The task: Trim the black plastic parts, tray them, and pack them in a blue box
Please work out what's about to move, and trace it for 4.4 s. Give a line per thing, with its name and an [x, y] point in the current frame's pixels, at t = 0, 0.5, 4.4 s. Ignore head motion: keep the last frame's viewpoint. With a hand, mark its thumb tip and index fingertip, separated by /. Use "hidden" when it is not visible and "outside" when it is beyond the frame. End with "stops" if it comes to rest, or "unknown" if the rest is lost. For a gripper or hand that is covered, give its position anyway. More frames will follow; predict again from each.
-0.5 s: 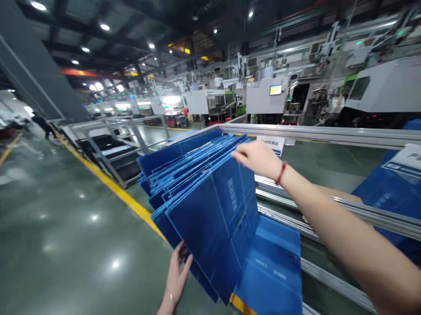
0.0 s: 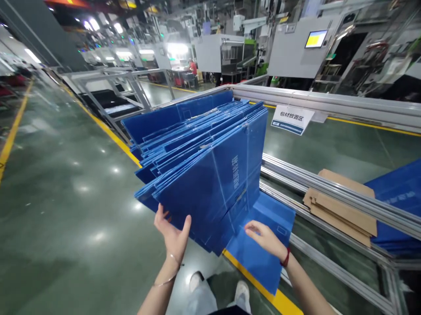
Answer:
bunch of flattened blue boxes: [220, 188] [208, 194] [229, 190]
left hand: [190, 215]/[159, 203] [185, 246]/[188, 230] [194, 189]/[192, 189]
right hand: [246, 228]/[244, 231] [209, 188]/[204, 182] [213, 170]/[221, 178]

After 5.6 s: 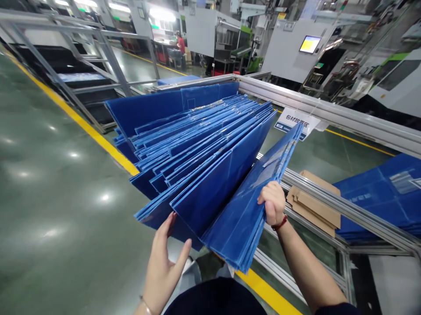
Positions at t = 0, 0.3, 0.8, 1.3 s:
bunch of flattened blue boxes: [255, 206] [261, 206] [266, 208] [276, 227]
single flattened blue box: [220, 182] [220, 182] [232, 186] [250, 204]
left hand: [187, 237]/[171, 213] [188, 232]/[173, 210] [210, 221]/[210, 211] [236, 249]/[237, 226]
right hand: [268, 201]/[262, 207] [289, 200]/[279, 206] [289, 201]/[279, 207] [283, 203]/[276, 207]

